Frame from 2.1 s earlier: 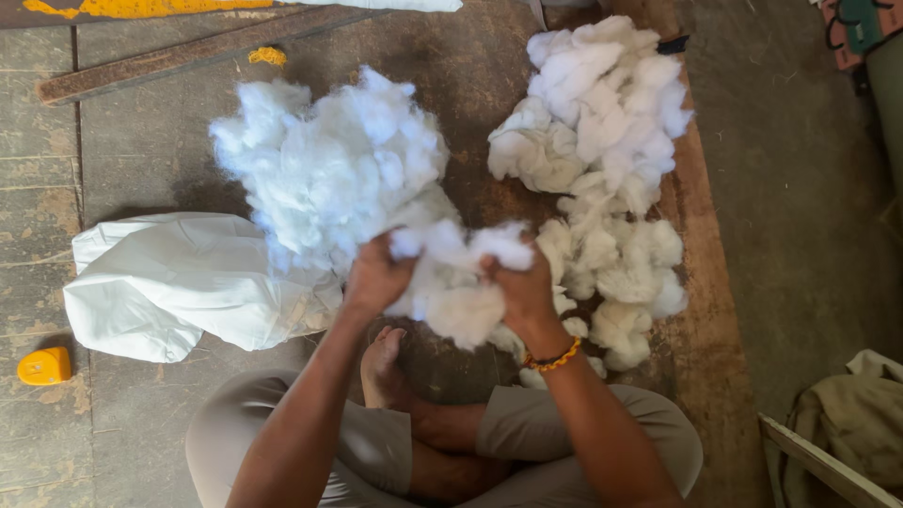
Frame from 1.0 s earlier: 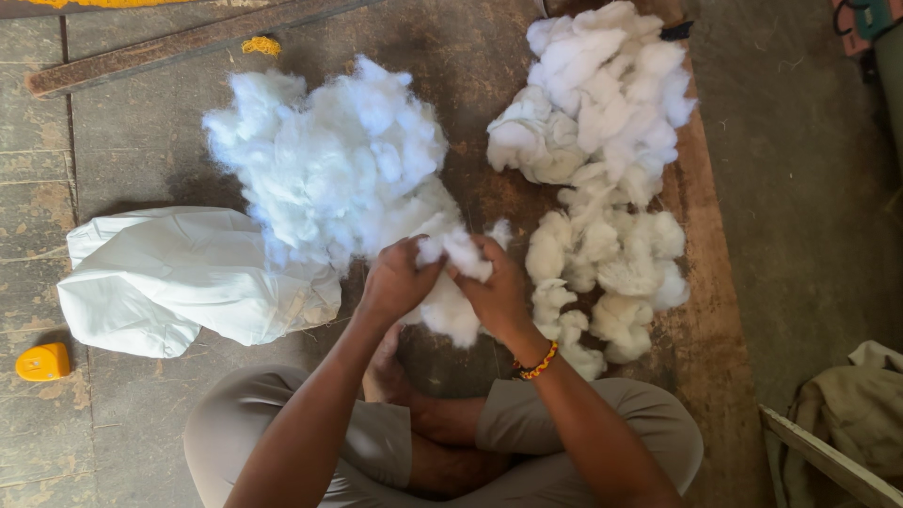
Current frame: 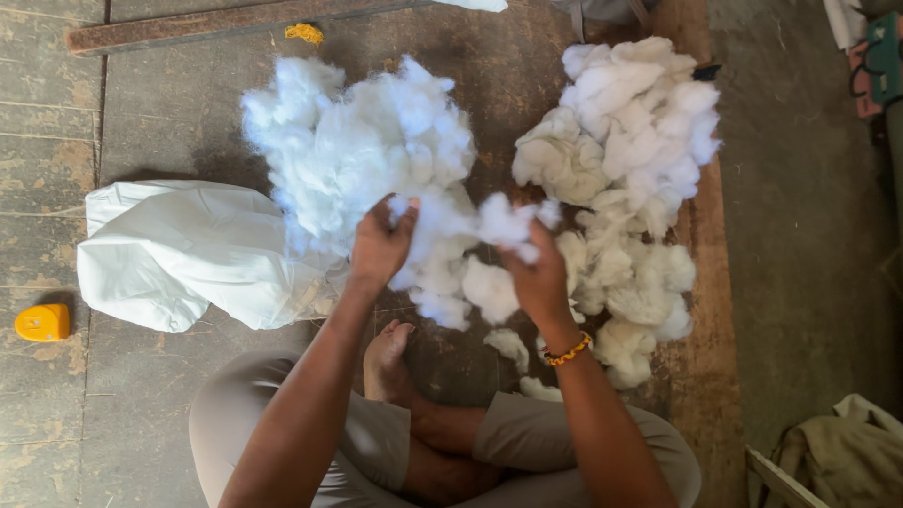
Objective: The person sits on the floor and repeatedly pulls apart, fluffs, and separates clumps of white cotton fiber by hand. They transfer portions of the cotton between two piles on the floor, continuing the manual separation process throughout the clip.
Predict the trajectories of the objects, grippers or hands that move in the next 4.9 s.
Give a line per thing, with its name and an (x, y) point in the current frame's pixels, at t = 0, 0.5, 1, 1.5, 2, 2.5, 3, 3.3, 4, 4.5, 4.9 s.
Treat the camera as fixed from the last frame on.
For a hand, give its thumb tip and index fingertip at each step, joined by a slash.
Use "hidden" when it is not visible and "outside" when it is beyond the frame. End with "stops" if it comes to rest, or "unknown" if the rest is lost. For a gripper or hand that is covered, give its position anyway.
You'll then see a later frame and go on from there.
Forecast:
handful of white cotton: (505, 223) (465, 238) (457, 232) (479, 217) (493, 229) (479, 224) (522, 214) (457, 234) (487, 213) (495, 213) (535, 209)
left hand: (415, 208)/(396, 201) (439, 227)/(434, 237) (439, 223)/(433, 244) (431, 221)/(417, 216) (446, 229)/(426, 233) (457, 258)/(457, 246) (408, 210)/(409, 215) (411, 208)/(421, 229) (452, 244)/(453, 220) (450, 251)/(443, 247) (430, 228)/(425, 236)
right hand: (502, 249)/(513, 213) (487, 257)/(489, 240) (458, 273)/(454, 252) (487, 259)/(487, 240) (502, 244)/(509, 229) (478, 263)/(492, 225) (513, 244)/(535, 215) (445, 282)/(461, 238) (476, 252)/(495, 225) (488, 252)/(512, 216) (514, 239)/(535, 214)

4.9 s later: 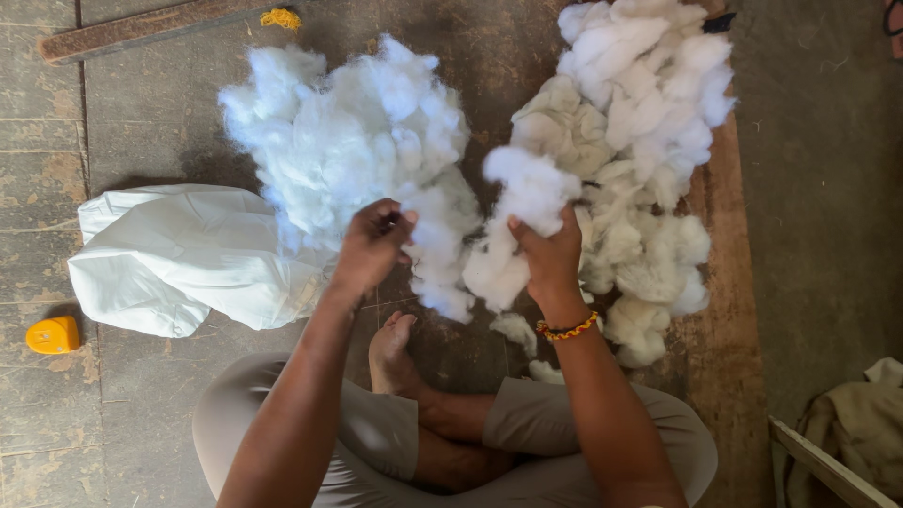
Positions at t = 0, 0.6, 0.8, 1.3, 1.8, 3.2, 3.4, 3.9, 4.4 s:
large pile of fluffed cotton: (344, 138) (344, 138) (344, 138) (344, 138) (344, 138) (301, 94) (290, 90) stops
handful of white cotton: (531, 188) (505, 195) (467, 205) (509, 194) (448, 201) hidden hidden hidden hidden
small white cotton clump: (495, 272) (495, 272) (495, 272) (495, 272) (495, 272) (495, 272) (495, 272) (451, 277) (485, 267)
left hand: (419, 215)/(415, 223) (409, 225)/(409, 212) (432, 243)/(425, 229) (404, 217)/(398, 204) (397, 208)/(382, 182) (390, 199)/(417, 167) (451, 230)/(470, 171) (429, 243)/(426, 251) (410, 231)/(411, 252)
right hand: (509, 221)/(532, 193) (483, 233)/(506, 204) (447, 254)/(473, 215) (489, 233)/(511, 198) (474, 242)/(486, 219) (584, 221)/(579, 213) (594, 213)/(584, 207) (579, 208)/(579, 204) (527, 235)/(529, 234)

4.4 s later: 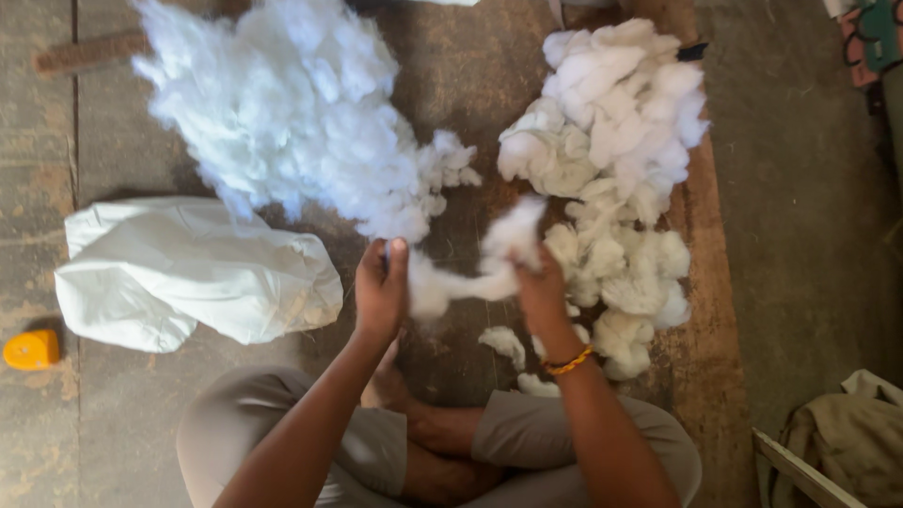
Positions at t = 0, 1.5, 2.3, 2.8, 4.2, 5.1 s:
small white cotton clump: (473, 275) (471, 260) (475, 263) (468, 268) (458, 246) (463, 238)
left hand: (401, 241)/(401, 262) (455, 278)/(451, 269) (436, 282)/(440, 261) (432, 275)/(437, 257) (427, 247)/(398, 234) (449, 260)/(438, 246)
right hand: (514, 247)/(516, 246) (476, 263)/(479, 269) (479, 263)/(483, 270) (464, 274)/(473, 280) (440, 283)/(461, 247) (462, 270)/(461, 273)

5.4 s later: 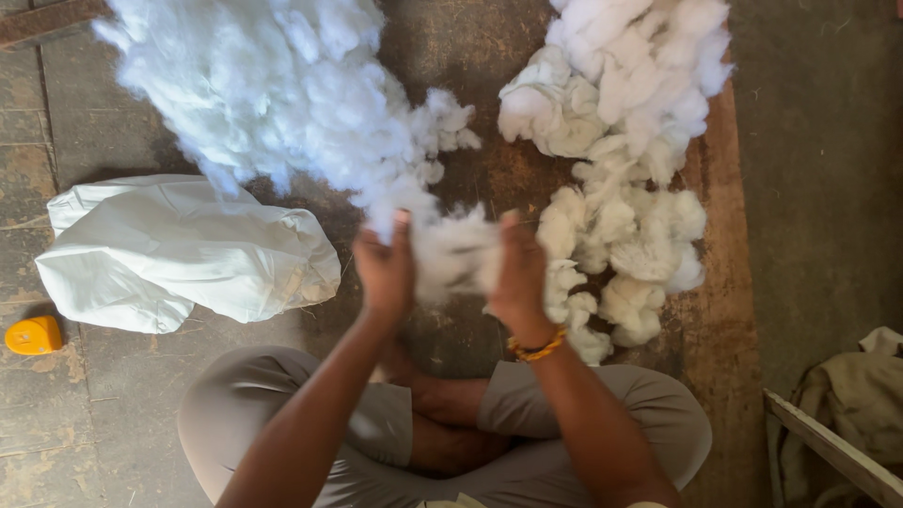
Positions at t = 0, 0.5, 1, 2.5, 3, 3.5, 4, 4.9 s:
small white cotton clump: (451, 251) (454, 237) (456, 255) (435, 251) (458, 237) (448, 246) (424, 219) hidden
large dense white cotton clump: (663, 54) (663, 54) (663, 54) (663, 54) (663, 54) (663, 54) (663, 54) (767, 11)
left hand: (408, 216)/(397, 230) (393, 208)/(375, 224) (428, 224)/(431, 245) (429, 215)/(428, 230) (404, 207)/(402, 218) (417, 212)/(413, 226) (411, 209)/(369, 159) (471, 223)/(467, 176)
right hand: (518, 218)/(497, 234) (484, 250)/(482, 233) (475, 256)/(492, 219) (427, 289)/(453, 226) (505, 224)/(509, 216) (465, 237)/(472, 210) (495, 137)/(504, 114) (795, 57)/(815, 18)

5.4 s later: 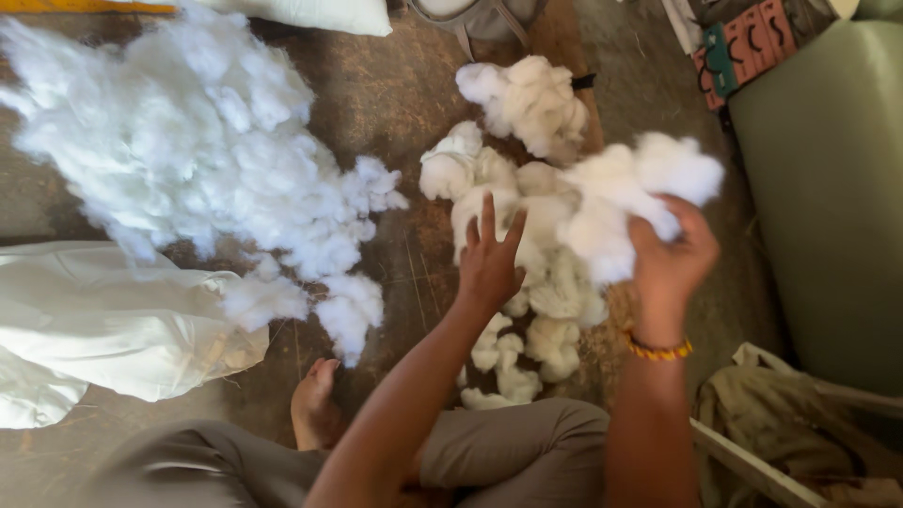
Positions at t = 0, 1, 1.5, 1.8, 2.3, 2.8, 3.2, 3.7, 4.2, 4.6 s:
large dense white cotton clump: (635, 195) (525, 208) stops
white cotton tuft: hidden (385, 291) (332, 262) (328, 278) (345, 255) (351, 277) (326, 259) (348, 275) (341, 271) (329, 267)
left hand: (517, 272)/(519, 211) (371, 286)/(374, 310) (309, 270)/(310, 276) (311, 278)/(313, 289) (341, 291)/(317, 264) (314, 274)/(321, 278) (313, 269)/(345, 273) (313, 272)/(309, 276) (305, 277)/(303, 279) (311, 271)/(310, 260)
right hand: (638, 217)/(658, 197) (416, 269)/(414, 254) (344, 307)/(351, 276) (345, 307)/(352, 278) (373, 261)/(379, 239) (390, 262)/(389, 256) (344, 300)/(339, 258) (375, 248)/(371, 244) (345, 286)/(348, 260) (350, 294)/(352, 264)

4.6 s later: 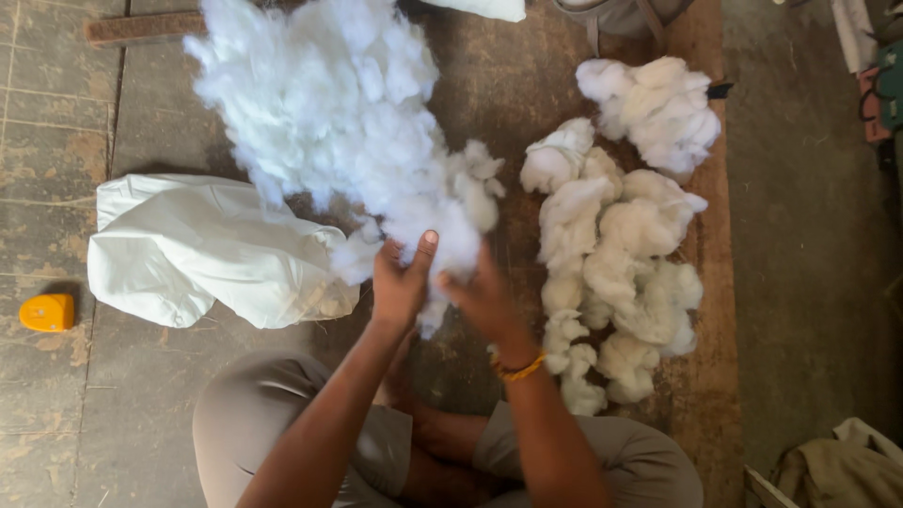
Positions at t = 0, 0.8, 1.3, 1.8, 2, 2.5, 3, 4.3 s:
white cotton tuft: (440, 237) (468, 240) (447, 233) (399, 246) (395, 253) (432, 247) (469, 222) (415, 186)
left hand: (427, 237)/(422, 228) (432, 241)/(435, 260) (408, 229)/(414, 254) (394, 218)/(397, 222) (378, 211)/(382, 229) (418, 233)/(428, 239) (403, 211)/(376, 216) (376, 195)/(366, 186)
right hand: (454, 267)/(460, 239) (490, 231)/(494, 218) (459, 246)/(467, 222) (424, 286)/(415, 267) (430, 310)/(432, 309) (440, 263)/(449, 235) (503, 222)/(492, 202) (456, 186)/(460, 175)

